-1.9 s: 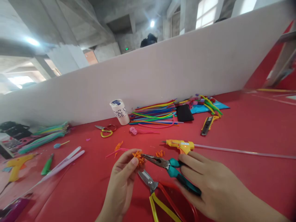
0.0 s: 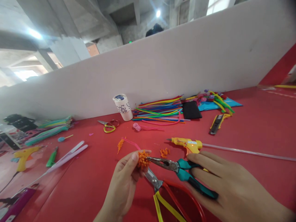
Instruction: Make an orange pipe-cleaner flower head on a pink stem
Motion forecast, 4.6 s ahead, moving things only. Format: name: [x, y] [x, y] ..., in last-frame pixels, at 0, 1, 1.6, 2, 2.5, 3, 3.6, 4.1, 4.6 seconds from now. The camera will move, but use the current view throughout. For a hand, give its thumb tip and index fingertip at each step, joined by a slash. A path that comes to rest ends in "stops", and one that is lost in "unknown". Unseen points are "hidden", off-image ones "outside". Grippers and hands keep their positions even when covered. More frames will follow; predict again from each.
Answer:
orange pipe-cleaner flower on pink stem: [142, 159] [142, 154] [143, 155] [143, 156] [143, 156] [142, 155] [143, 156] [143, 157] [143, 153]
teal-handled needle-nose pliers: [179, 168] [178, 167] [179, 168] [179, 168] [181, 166] [183, 163] [180, 167] stops
left hand: [138, 153]/[146, 151] [140, 155]/[142, 148] [140, 156]/[144, 151] [140, 157]/[143, 151] [141, 157]/[145, 153] [136, 152]/[141, 151] [139, 152]/[143, 154] [141, 152]/[144, 155] [146, 158]/[147, 153]
right hand: [191, 178]/[187, 180] [187, 179]/[181, 180] [189, 177]/[191, 188] [193, 183]/[186, 182] [202, 182]/[190, 174] [194, 172]/[190, 175] [193, 177]/[188, 179] [194, 176]/[188, 179] [191, 178]/[185, 181]

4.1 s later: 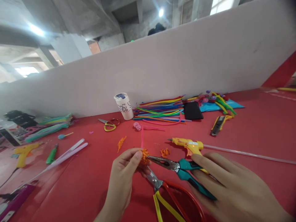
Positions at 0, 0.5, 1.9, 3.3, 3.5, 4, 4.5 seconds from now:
teal-handled needle-nose pliers: [179, 167] [179, 167] [180, 172] [182, 167] [188, 156] [179, 168] [177, 167]
left hand: [142, 151]/[145, 154] [147, 157]/[148, 152] [145, 159]/[144, 150] [141, 153]/[138, 148] [139, 152]/[141, 147] [141, 152]/[141, 146] [143, 153]/[142, 147]
right hand: [195, 177]/[188, 180] [193, 179]/[186, 182] [186, 185]/[192, 196] [194, 175]/[192, 176] [195, 174]/[190, 175] [194, 179]/[188, 184] [192, 177]/[183, 179]

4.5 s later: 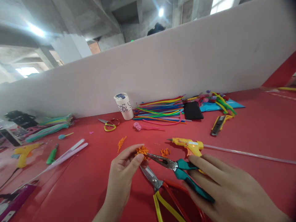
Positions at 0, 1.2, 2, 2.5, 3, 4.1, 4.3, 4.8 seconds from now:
orange pipe-cleaner flower on pink stem: [143, 153] [144, 156] [144, 155] [143, 155] [143, 157] [145, 160] [144, 160] [141, 151]
left hand: [142, 153]/[142, 147] [141, 153]/[142, 150] [140, 152]/[142, 147] [141, 152]/[141, 149] [142, 154]/[141, 150] [143, 153]/[144, 156] [142, 153]/[144, 155] [137, 152]/[139, 145]
right hand: [192, 177]/[183, 179] [195, 184]/[184, 177] [194, 175]/[186, 174] [194, 179]/[185, 180] [189, 182]/[188, 191] [199, 181]/[187, 177] [198, 180]/[188, 175] [196, 174]/[191, 174]

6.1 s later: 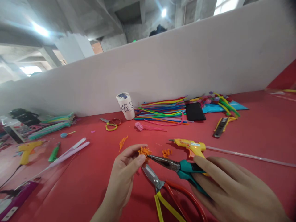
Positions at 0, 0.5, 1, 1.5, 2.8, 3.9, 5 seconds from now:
orange pipe-cleaner flower on pink stem: [145, 152] [144, 152] [143, 154] [143, 153] [143, 152] [143, 154] [146, 159]
left hand: [145, 154]/[144, 147] [145, 154]/[143, 148] [144, 153]/[142, 149] [146, 154]/[142, 149] [147, 156]/[142, 150] [146, 155]/[144, 152] [147, 154]/[145, 155]
right hand: [198, 182]/[188, 179] [199, 180]/[189, 179] [186, 186]/[192, 200] [191, 177]/[188, 186] [193, 179]/[186, 178] [192, 180]/[185, 179] [195, 176]/[186, 174]

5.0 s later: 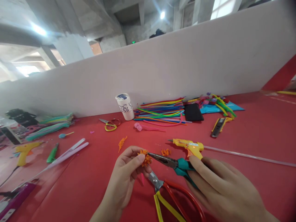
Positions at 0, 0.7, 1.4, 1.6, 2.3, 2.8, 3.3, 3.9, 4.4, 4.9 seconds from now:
orange pipe-cleaner flower on pink stem: [145, 158] [143, 154] [143, 151] [143, 151] [145, 152] [145, 151] [142, 150] [144, 150] [143, 151] [151, 154]
teal-handled needle-nose pliers: [178, 165] [181, 162] [179, 167] [177, 170] [175, 169] [178, 173] [177, 171] [177, 169] [178, 172] [181, 157]
left hand: [146, 154]/[144, 155] [142, 153]/[143, 148] [142, 152]/[142, 144] [140, 151]/[141, 145] [144, 152]/[143, 145] [145, 154]/[144, 145] [139, 150]/[141, 143] [142, 153]/[142, 146] [140, 152]/[141, 145] [151, 158]/[149, 147]
right hand: [193, 174]/[185, 173] [193, 170]/[191, 170] [191, 176]/[186, 175] [190, 179]/[185, 178] [188, 177]/[179, 177] [183, 187]/[186, 196] [193, 182]/[183, 181] [191, 180]/[181, 179] [192, 182]/[184, 185] [183, 170]/[182, 175]

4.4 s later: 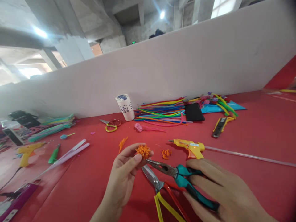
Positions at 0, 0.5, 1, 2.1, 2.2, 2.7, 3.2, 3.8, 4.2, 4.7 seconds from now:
orange pipe-cleaner flower on pink stem: [143, 152] [151, 155] [151, 154] [150, 160] [150, 161] [150, 161] [151, 162] [149, 162] [149, 162] [149, 164]
teal-handled needle-nose pliers: [178, 173] [181, 158] [187, 152] [187, 172] [187, 172] [188, 172] [189, 169] [191, 170] [190, 173] [189, 173]
left hand: [140, 153]/[141, 146] [151, 159]/[149, 148] [151, 157]/[148, 148] [149, 164]/[147, 154] [149, 164]/[148, 154] [148, 164]/[147, 155] [149, 164]/[148, 158] [147, 160]/[148, 155] [150, 165]/[149, 154] [152, 168]/[150, 157]
right hand: [193, 183]/[184, 186] [184, 171]/[182, 176] [191, 171]/[189, 176] [198, 183]/[196, 186] [197, 182]/[194, 184] [197, 181]/[194, 182] [201, 177]/[198, 179] [199, 178]/[202, 183] [199, 181]/[198, 182] [200, 181]/[198, 182]

